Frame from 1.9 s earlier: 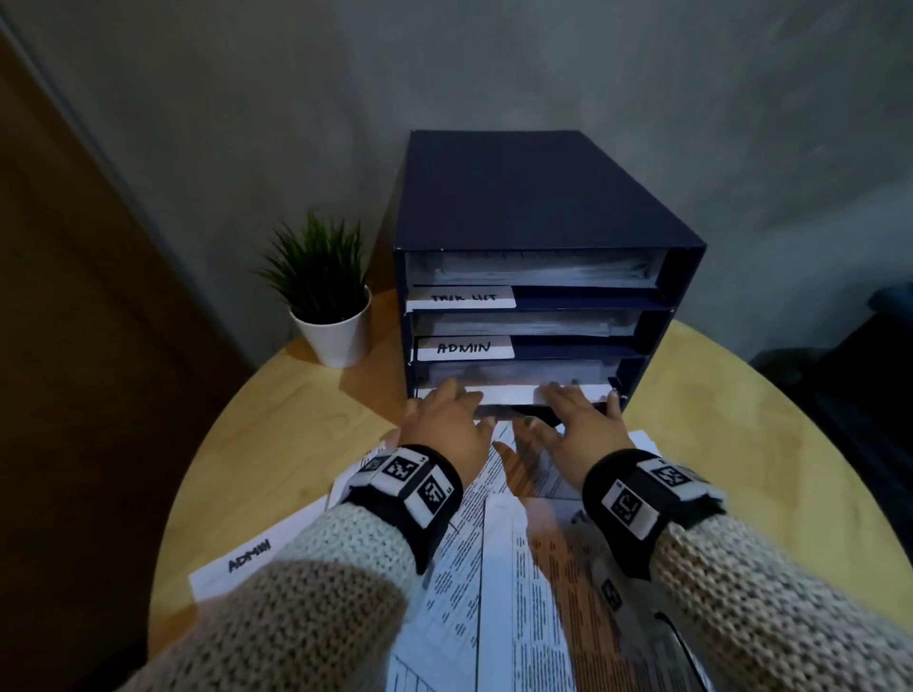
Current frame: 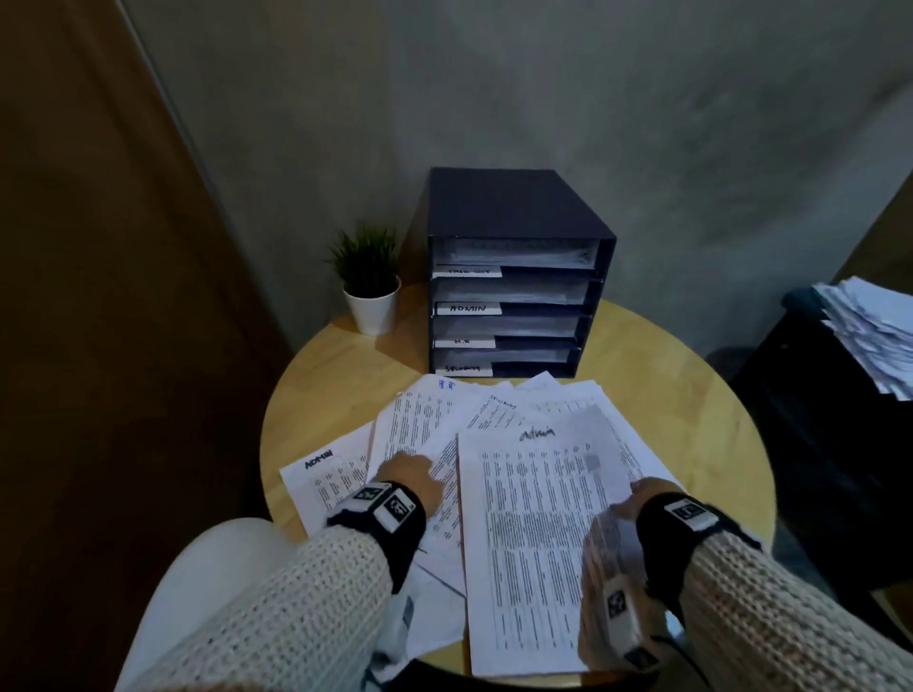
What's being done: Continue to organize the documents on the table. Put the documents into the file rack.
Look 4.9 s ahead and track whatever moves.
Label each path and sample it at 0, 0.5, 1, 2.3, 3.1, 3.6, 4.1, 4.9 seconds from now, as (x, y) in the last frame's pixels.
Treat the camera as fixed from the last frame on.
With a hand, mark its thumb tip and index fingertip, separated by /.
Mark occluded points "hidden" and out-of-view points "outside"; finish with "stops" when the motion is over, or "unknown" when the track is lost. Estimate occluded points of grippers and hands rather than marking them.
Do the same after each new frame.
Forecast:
printed sheets marked IT in blue: (425, 435) (430, 454) (432, 470) (452, 462) (460, 237) (503, 391) (502, 390) (499, 336)
stack of printed Admin documents: hidden (545, 497) (541, 508) (526, 524) (499, 531) stops
left hand: (438, 479)/(425, 466) (407, 470)/(399, 460) (399, 432)/(379, 440) (423, 419)/(415, 406) (366, 177)/(357, 143) (437, 377)/(438, 379) (443, 429)/(446, 428) (448, 364)/(446, 363)

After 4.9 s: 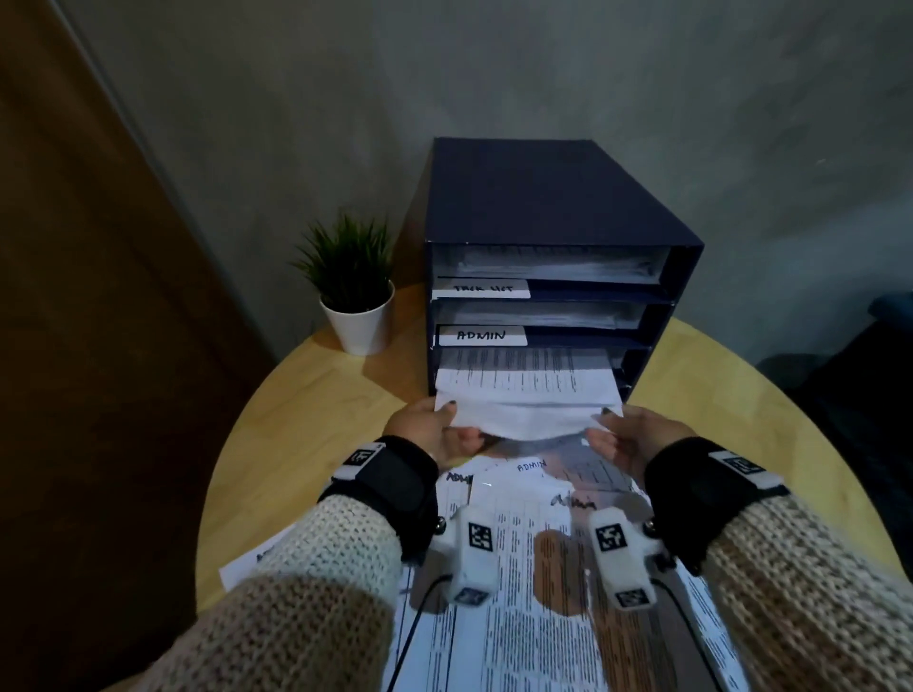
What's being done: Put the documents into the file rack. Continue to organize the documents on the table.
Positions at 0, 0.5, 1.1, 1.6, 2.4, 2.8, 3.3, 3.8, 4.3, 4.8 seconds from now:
printed sheets marked IT in blue: (528, 388) (545, 369) stops
stack of printed Admin documents: (542, 599) (542, 599) (542, 599) (566, 647) (588, 677) (562, 668) (568, 649) (565, 648) (582, 648) (636, 657)
printed sheet with bold ADMIN heading: (459, 492) (459, 492) (459, 492) (459, 492) (459, 492) (459, 492) (456, 535) (439, 449) (400, 353) (466, 474)
left hand: (454, 414)/(451, 407) (456, 392)/(457, 370) (456, 410)/(483, 385) (453, 561)/(470, 540) outside (457, 615)/(458, 588) (443, 594)/(430, 579) (327, 474)/(334, 461) (234, 393)/(250, 373) (337, 479)/(349, 463)
right hand: (596, 424)/(605, 407) (575, 388)/(564, 373) (566, 427)/(553, 412) (695, 540)/(690, 529) (696, 619)/(711, 612) (668, 621)/(690, 602) (683, 615)/(699, 614) (695, 629)/(695, 619) (721, 623)/(724, 603) (746, 612)/(737, 608)

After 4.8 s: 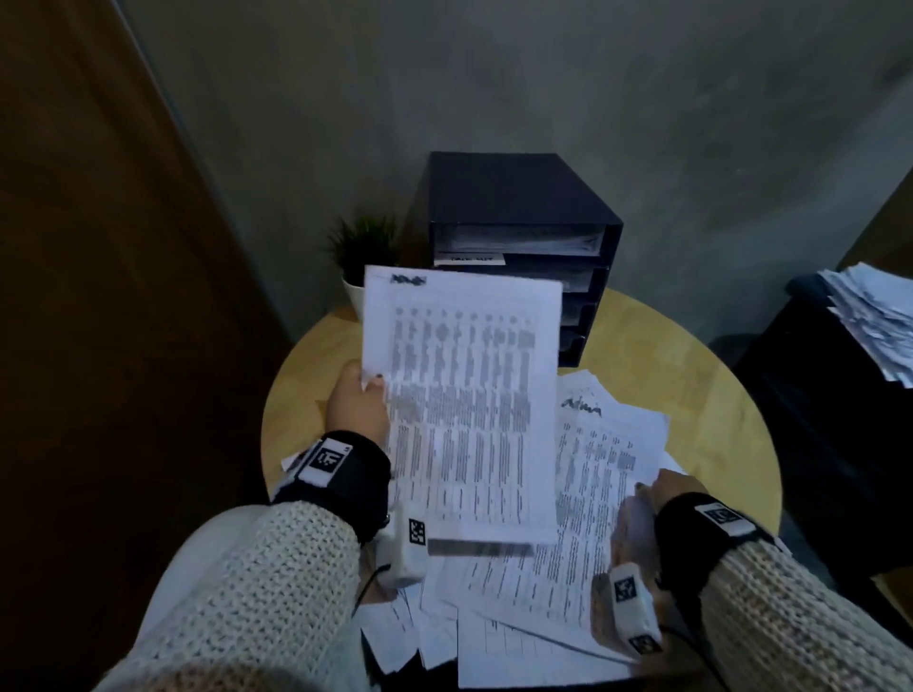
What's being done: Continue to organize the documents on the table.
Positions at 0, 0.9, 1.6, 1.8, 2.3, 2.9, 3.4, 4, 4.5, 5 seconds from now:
stack of printed Admin documents: (585, 521) (539, 530) (540, 518) (541, 514) (581, 489) (523, 530) (517, 530) (491, 510) (458, 476) (501, 497)
printed sheet with bold ADMIN heading: (459, 407) (539, 522) (539, 512) (540, 509) (590, 461) (591, 492) (592, 506) (565, 490) hidden hidden
printed sheet with blue ADMIN heading: hidden (425, 454) (449, 362) (434, 293) (481, 410) (499, 519) (496, 523) (457, 492) (443, 460) (405, 421)
printed sheet with blue ADMIN heading and red mark: (605, 406) (605, 406) hidden hidden hidden (609, 409) (603, 410) (651, 387) (592, 312) (521, 481)
left hand: (374, 374)/(380, 369) (424, 449)/(392, 448) (387, 313)/(387, 313) (341, 235)/(352, 233) (389, 317)/(392, 321) (426, 462)/(410, 443) (428, 468)/(412, 448) (383, 438)/(376, 424) (378, 418)/(369, 403) (413, 409)/(404, 406)
right hand: (653, 470)/(652, 476) (607, 480)/(629, 478) (613, 478)/(628, 472) (617, 477)/(638, 465) (598, 457)/(600, 451) (658, 428)/(666, 424) (638, 444)/(660, 447) (722, 368)/(707, 362) (711, 263)/(700, 256) (600, 456)/(608, 455)

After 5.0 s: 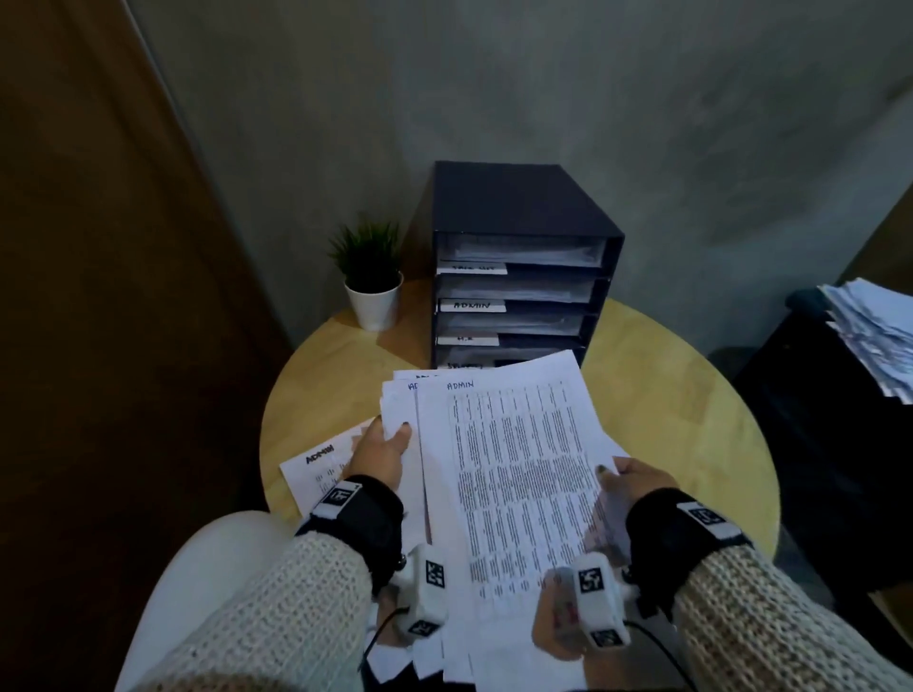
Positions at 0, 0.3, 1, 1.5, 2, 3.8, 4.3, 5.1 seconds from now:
stack of printed Admin documents: (499, 507) (492, 511) (524, 495) (537, 519) (550, 511) (571, 515) stops
printed sheet with blue ADMIN heading: (405, 428) (415, 394) (470, 363) hidden hidden hidden hidden hidden
printed sheet with blue ADMIN heading and red mark: (521, 492) (499, 487) (527, 490) (541, 514) (553, 505) hidden hidden hidden
printed sheet with black ADMIN heading: (321, 471) (321, 471) (321, 471) (365, 446) (384, 448) (569, 509) stops
left hand: (414, 417)/(405, 413) (420, 413)/(411, 413) (440, 394)/(448, 390) (354, 463)/(321, 452) (371, 435)/(339, 471) (492, 448)/(495, 461) (514, 469)/(495, 473) (480, 461)/(499, 460)
right hand: (599, 468)/(607, 466) (570, 468)/(587, 477) (567, 471)/(571, 468) (598, 499)/(628, 486) (614, 509)/(634, 494) (622, 498)/(637, 494) unknown

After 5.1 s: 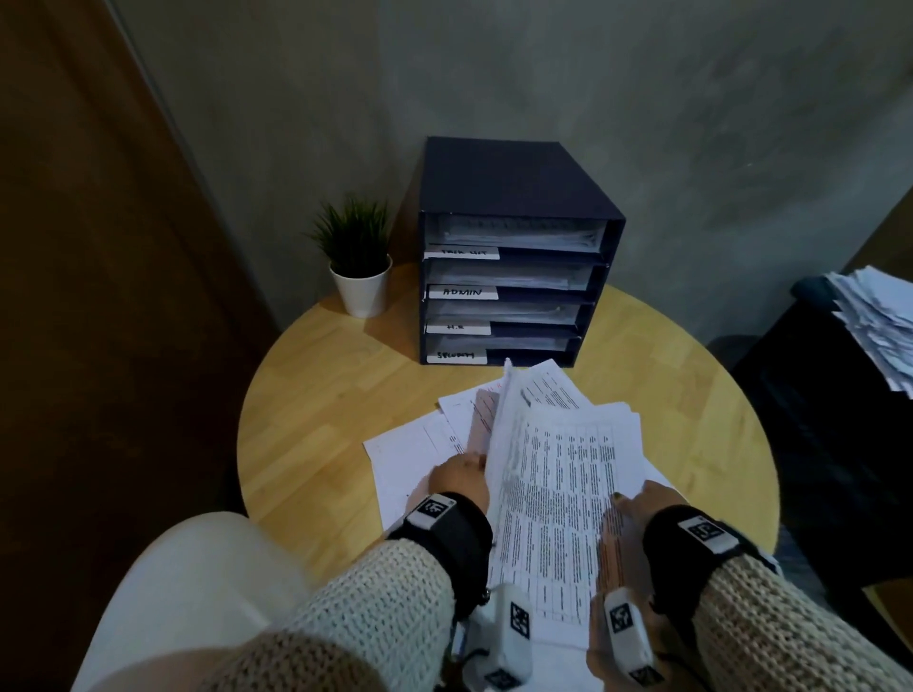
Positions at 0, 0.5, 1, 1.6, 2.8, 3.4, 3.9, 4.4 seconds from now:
stack of printed Admin documents: (564, 514) (562, 511) (566, 511) (542, 506) (571, 498) (582, 518) (556, 468) (539, 504)
printed sheet with black ADMIN heading: (559, 509) (559, 507) (563, 508) (543, 503) (602, 469) (589, 511) (562, 464) (542, 500)
printed sheet marked HR: (407, 459) (407, 459) (407, 459) (410, 460) (505, 489) (456, 485) (378, 470) (419, 479)
left hand: (467, 457)/(488, 456) (488, 448)/(483, 451) (511, 456)/(509, 436) (394, 435)/(341, 436) (394, 422)/(416, 410) (347, 462)/(342, 464) (297, 404)/(307, 390) (426, 455)/(439, 472)
right hand: (617, 479)/(647, 480) (623, 477)/(644, 480) (618, 483)/(644, 484) (621, 482)/(646, 480) (627, 486)/(636, 483) (621, 493)/(634, 490) (625, 463)/(617, 452) (613, 481)/(612, 473)

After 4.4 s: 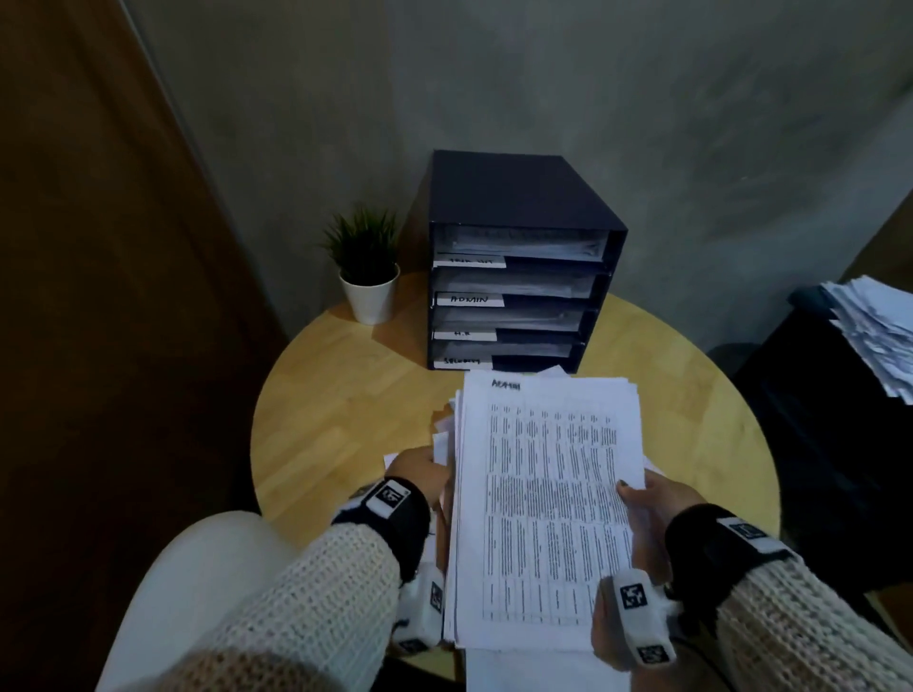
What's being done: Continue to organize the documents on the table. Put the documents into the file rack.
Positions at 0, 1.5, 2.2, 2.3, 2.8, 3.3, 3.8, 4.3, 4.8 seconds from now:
stack of printed Admin documents: (545, 507) (537, 468) (509, 434) (507, 435) (529, 417) (526, 382) (515, 359) (521, 315) (521, 291)
printed sheet with black ADMIN heading: (548, 502) (537, 468) (509, 434) (507, 435) (529, 417) (526, 374) (515, 347) (521, 306) (521, 287)
left hand: (435, 458)/(448, 474) (466, 386)/(452, 359) (416, 392)/(408, 371) (415, 387)/(407, 364) (431, 330)/(418, 294) (452, 410)/(455, 391) (451, 397)/(447, 385) (463, 319)/(453, 324) (468, 292)/(453, 288)
right hand: (617, 484)/(616, 476) (552, 378)/(540, 357) (571, 405)/(582, 382) (566, 395)/(571, 373) (591, 367)/(578, 361) (594, 396)/(595, 414) (576, 364)/(578, 372) (574, 358)/(570, 345) (566, 309)/(559, 303)

